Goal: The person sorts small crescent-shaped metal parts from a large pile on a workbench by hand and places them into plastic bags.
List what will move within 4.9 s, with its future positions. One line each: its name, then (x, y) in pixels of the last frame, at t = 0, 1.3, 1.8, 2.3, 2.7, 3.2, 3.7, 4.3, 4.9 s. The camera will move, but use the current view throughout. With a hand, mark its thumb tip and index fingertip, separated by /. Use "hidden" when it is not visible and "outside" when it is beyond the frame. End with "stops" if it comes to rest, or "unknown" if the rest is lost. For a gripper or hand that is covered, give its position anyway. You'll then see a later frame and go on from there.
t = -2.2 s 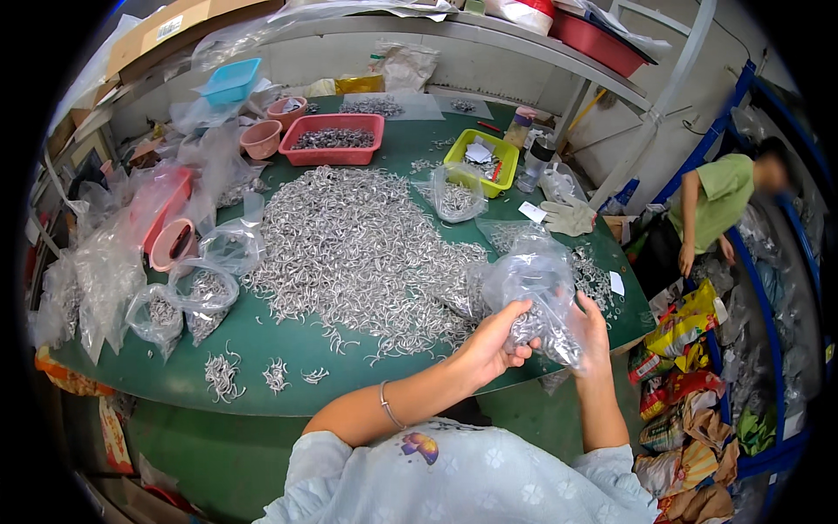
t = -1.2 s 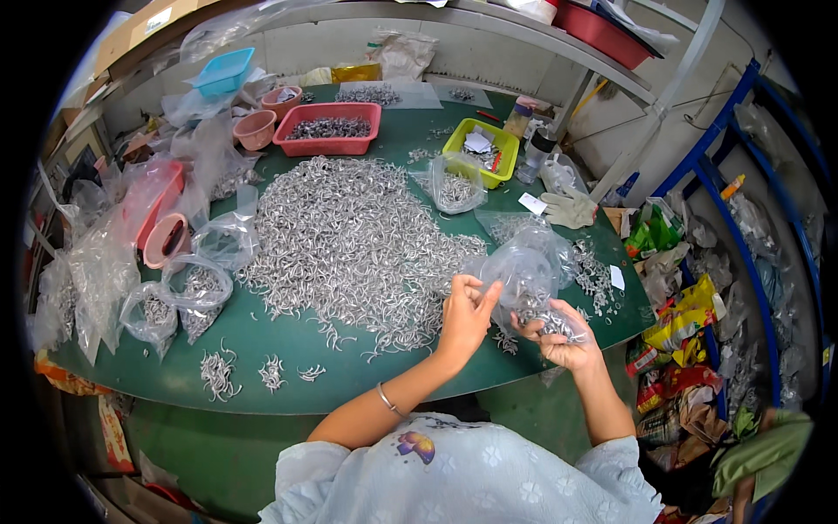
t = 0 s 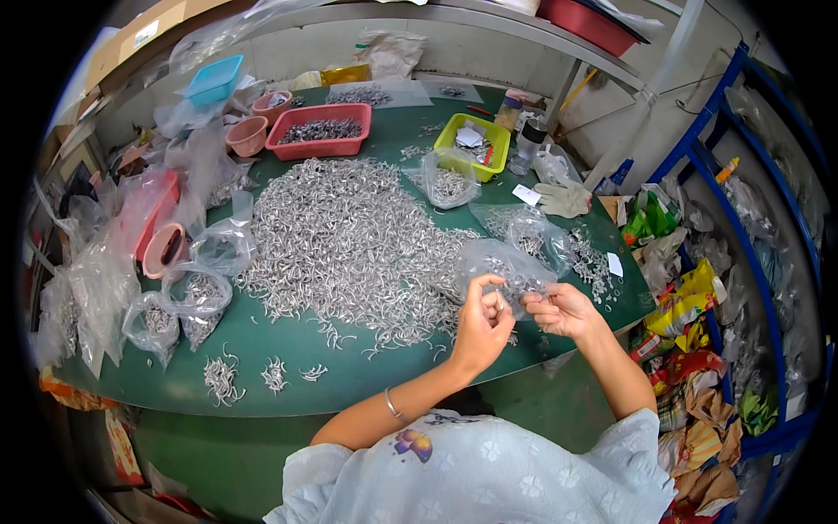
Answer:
clear plastic bag: (504, 275) (512, 280) (515, 273) (520, 265) (532, 261) (541, 255) (537, 249) (465, 162) (274, 210)
handful of small metal parts: (534, 291) hidden hidden (551, 318) (569, 310) stops
left hand: (513, 312)/(507, 286) (456, 287)/(453, 278) (462, 277)/(461, 271) (476, 259)/(471, 256) (485, 234)/(481, 230) (483, 220)/(483, 214) (473, 200)/(474, 195) (447, 207)/(454, 202) (244, 228)/(253, 206)
right hand: (535, 285)/(531, 295) (555, 270)/(557, 279) (562, 262)/(548, 259) (567, 257)/(553, 263) (562, 263)/(557, 251) (579, 256)/(575, 245) (607, 242)/(606, 235) (560, 174)/(551, 148) (378, 232)/(382, 213)

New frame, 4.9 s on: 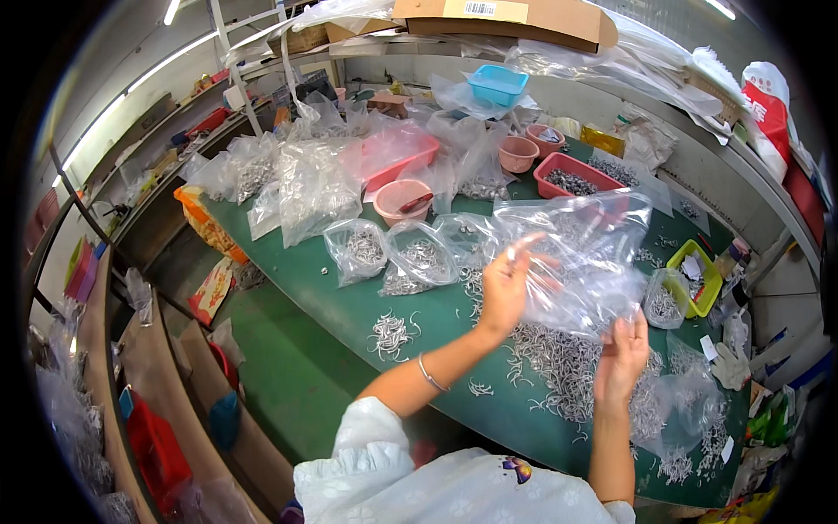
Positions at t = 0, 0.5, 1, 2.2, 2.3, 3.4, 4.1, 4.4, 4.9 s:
clear plastic bag: (579, 259) (427, 116) (457, 147) stops
clear plastic bag of metal parts: (665, 409) (665, 409) (665, 409) (696, 350) (699, 343) (676, 329) (660, 331) stops
left hand: (526, 247)/(538, 233) (397, 128)/(392, 116) (456, 139)/(455, 137) (679, 301)/(671, 296) (679, 298)/(672, 294) (672, 302)/(668, 298) (637, 327)/(644, 323) (640, 326)/(654, 320) (646, 328)/(656, 328)
right hand: (619, 321)/(628, 307) (617, 381)/(619, 378) (668, 444)/(715, 474) (717, 370)/(720, 371) (717, 365)/(719, 364) (655, 366)/(655, 359) (647, 347)/(654, 339) (656, 345)/(661, 343) (669, 341)/(670, 337)

